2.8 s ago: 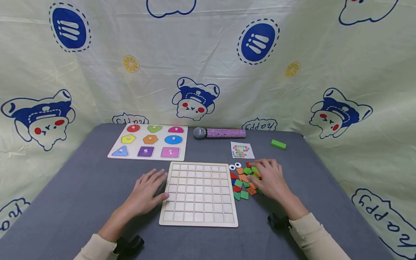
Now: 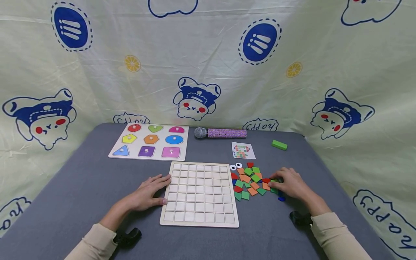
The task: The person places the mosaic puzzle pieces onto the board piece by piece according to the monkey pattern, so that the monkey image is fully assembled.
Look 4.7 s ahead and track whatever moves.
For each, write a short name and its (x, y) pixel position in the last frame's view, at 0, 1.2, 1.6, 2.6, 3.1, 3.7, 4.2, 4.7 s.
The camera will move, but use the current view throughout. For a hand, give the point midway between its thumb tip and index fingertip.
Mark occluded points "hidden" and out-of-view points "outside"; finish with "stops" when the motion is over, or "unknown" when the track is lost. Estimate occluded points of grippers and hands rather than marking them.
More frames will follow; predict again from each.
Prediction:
red quarter-circle tile: (266, 181) (224, 173) (204, 173) (184, 174) stops
right hand: (275, 180) (234, 173) (214, 173) (194, 173) (196, 172) (226, 171) (256, 175) (264, 176)

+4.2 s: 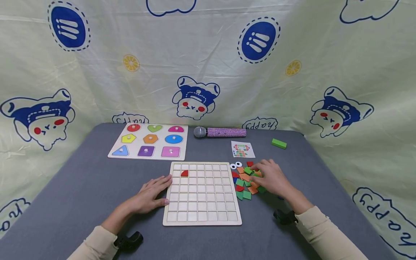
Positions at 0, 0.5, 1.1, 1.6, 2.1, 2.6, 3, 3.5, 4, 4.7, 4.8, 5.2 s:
light green square tile: (255, 177) (255, 177) (255, 177) (253, 177) (232, 175) (210, 173) (199, 173) (193, 173) stops
right hand: (256, 173) (264, 175) (262, 175) (260, 176) (240, 175) (219, 173) (208, 173) (202, 173) (201, 173) (221, 170) (230, 169) (247, 168)

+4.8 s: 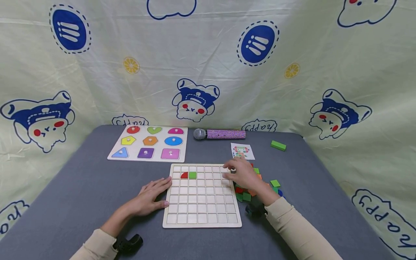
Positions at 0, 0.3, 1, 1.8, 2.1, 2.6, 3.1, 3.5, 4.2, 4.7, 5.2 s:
light green square tile: (248, 172) (248, 172) (248, 172) (248, 172) (244, 174) (220, 178) (205, 175) (201, 175) stops
right hand: (230, 171) (247, 170) (255, 170) (255, 171) (250, 174) (229, 178) (214, 175) (209, 175) (211, 174) (234, 172) (263, 175)

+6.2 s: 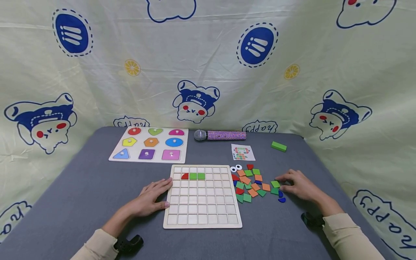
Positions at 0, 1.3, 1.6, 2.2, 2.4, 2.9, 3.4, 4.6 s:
light green square tile: (276, 184) (235, 177) (221, 177) (210, 175) stops
right hand: (283, 183) (244, 178) (230, 177) (219, 174) (219, 175) (218, 175) (233, 165) (257, 166)

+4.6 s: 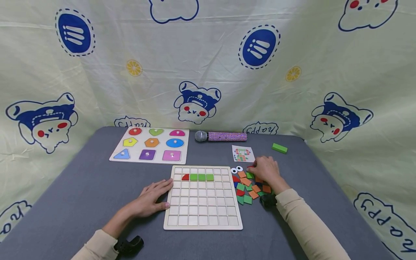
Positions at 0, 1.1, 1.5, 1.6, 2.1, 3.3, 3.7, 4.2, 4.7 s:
red quarter-circle tile: (250, 168) (250, 167) (246, 166) (244, 167) (231, 174) (218, 177) stops
right hand: (258, 168) (256, 169) (252, 168) (249, 168) (237, 174) (223, 177) (223, 177) (232, 173) (242, 181)

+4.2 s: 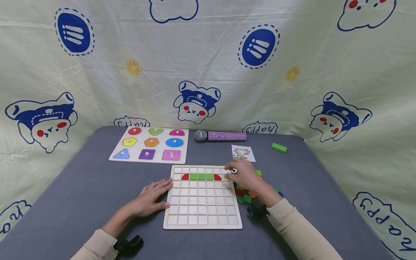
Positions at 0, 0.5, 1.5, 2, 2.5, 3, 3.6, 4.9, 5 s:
dark blue tile: hidden hidden hidden hidden (237, 184) (237, 183) (237, 183) (180, 183) (180, 182)
right hand: (232, 172) (241, 181) (249, 190) (244, 185) (245, 185) (243, 184) (243, 183) (189, 182) (188, 181)

